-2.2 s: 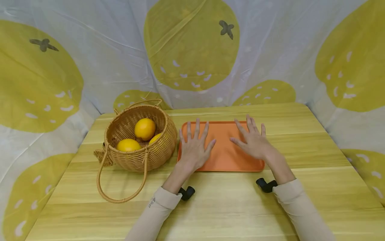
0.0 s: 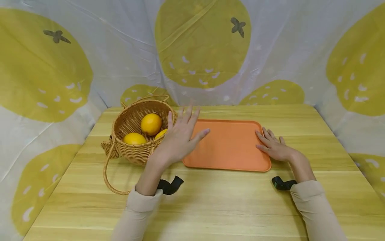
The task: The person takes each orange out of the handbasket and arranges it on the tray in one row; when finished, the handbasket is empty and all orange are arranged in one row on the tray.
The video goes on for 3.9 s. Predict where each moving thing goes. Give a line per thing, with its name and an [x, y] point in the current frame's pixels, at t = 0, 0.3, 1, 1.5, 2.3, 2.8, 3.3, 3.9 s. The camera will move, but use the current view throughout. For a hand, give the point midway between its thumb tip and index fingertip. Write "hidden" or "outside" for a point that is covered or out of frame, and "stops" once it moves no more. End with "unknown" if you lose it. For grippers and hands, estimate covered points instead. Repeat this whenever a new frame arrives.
orange: [151, 124] [151, 124] [151, 124] [151, 128] [154, 129] [154, 125] [152, 116] [186, 108]
left hand: [200, 117] [174, 112] [150, 116] [155, 125] [158, 128] [158, 123] [158, 112] [192, 102]

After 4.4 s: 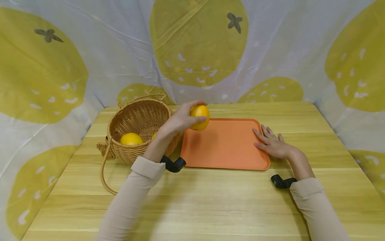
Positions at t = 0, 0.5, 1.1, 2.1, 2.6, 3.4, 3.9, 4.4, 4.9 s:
orange: [199, 117] [203, 122] [202, 126] [200, 127] [203, 134] [200, 125] [199, 126] [197, 123] [196, 122]
left hand: [204, 111] [204, 114] [200, 119] [202, 125] [203, 132] [202, 121] [201, 122] [200, 119] [197, 119]

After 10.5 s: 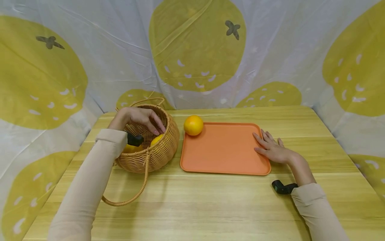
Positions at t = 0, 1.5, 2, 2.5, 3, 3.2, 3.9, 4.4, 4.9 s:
orange: [158, 141] [153, 140] [152, 139] [150, 139] [150, 137] [150, 138] [149, 136] [147, 132] [140, 127]
left hand: [157, 134] [152, 133] [152, 134] [152, 136] [151, 135] [151, 136] [151, 136] [151, 133] [147, 127]

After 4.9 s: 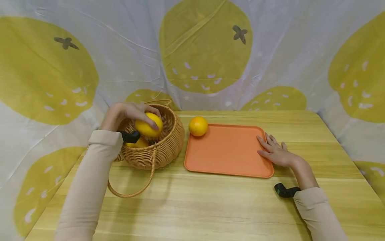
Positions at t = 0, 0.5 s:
orange: [149, 125] [156, 106]
left hand: [154, 126] [163, 100]

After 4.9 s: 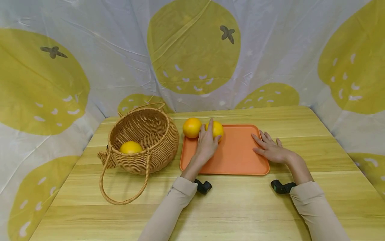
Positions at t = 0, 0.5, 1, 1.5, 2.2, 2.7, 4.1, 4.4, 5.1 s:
left hand: [213, 126] [212, 125] [211, 124] [209, 126] [181, 109] [146, 93] [140, 131] [140, 134] [136, 142]

